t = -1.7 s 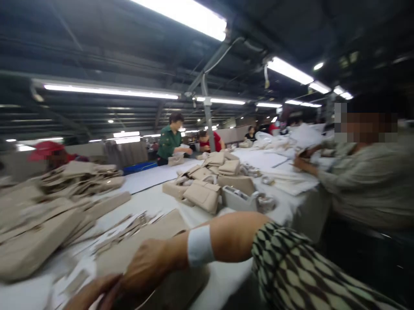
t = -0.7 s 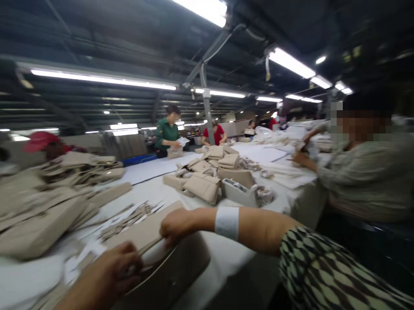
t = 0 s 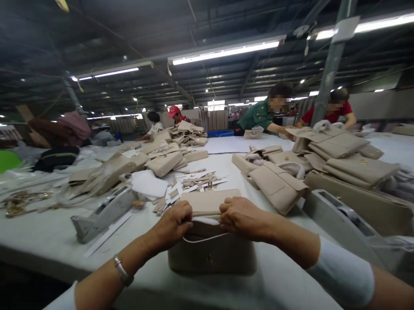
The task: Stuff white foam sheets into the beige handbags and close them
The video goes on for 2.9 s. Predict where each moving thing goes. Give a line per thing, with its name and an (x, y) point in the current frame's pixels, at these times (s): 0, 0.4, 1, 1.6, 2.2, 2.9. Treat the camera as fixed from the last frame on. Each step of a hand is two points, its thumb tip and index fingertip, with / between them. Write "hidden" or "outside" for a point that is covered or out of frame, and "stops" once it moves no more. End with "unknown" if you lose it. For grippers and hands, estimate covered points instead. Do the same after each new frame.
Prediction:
left hand: (187, 225)/(186, 224) (201, 229)/(206, 222) (213, 227)/(214, 226) (237, 236)/(239, 226) (242, 224)/(237, 221) (206, 218)/(202, 220)
right hand: (221, 227)/(230, 230) (227, 227)/(227, 226) (236, 241)/(230, 219) (240, 237)/(238, 237) (244, 236)/(245, 236) (231, 240)/(239, 247)

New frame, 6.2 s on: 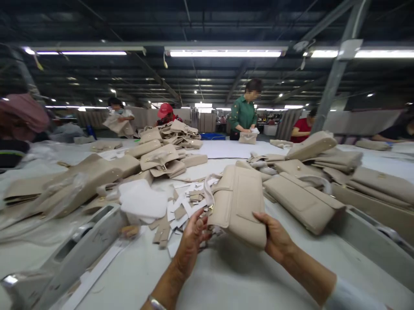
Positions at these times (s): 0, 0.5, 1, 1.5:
beige handbag: (238, 205) (268, 251) outside outside
left hand: (206, 218)/(209, 210) outside/(331, 274) (299, 282)/(310, 255) (294, 265)/(298, 238)

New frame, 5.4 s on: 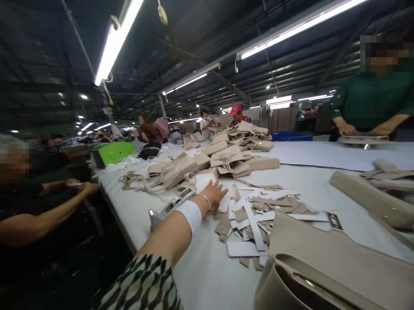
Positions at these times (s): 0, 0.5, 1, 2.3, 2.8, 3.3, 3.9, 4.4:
white foam sheet: (210, 188) (209, 182) outside hidden hidden hidden hidden hidden
left hand: (218, 214)/(230, 191) (224, 195)/(225, 196) (345, 186)/(339, 181) outside unknown

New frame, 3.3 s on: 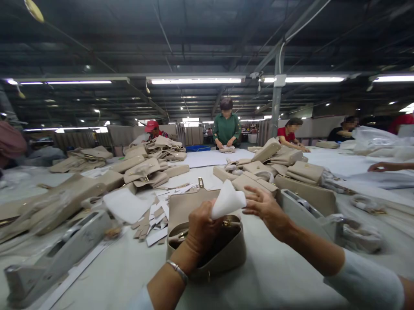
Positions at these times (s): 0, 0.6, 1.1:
white foam sheet: (228, 200) (235, 211) (221, 214)
left hand: (221, 212)/(218, 204) (227, 220)/(225, 200) (192, 238)/(194, 234)
right hand: (243, 201)/(242, 189) (234, 210)/(234, 203) (224, 212)/(226, 204)

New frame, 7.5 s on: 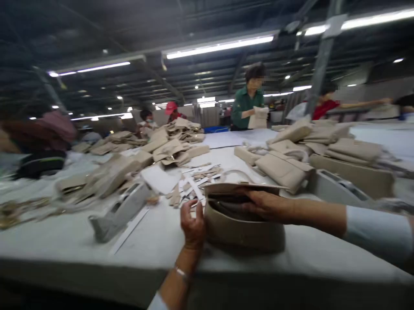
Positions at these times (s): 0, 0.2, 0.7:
beige handbag: (245, 220) (261, 214) (269, 218)
left hand: (214, 202)/(215, 204) (249, 208)/(255, 202) (283, 207)/(282, 209)

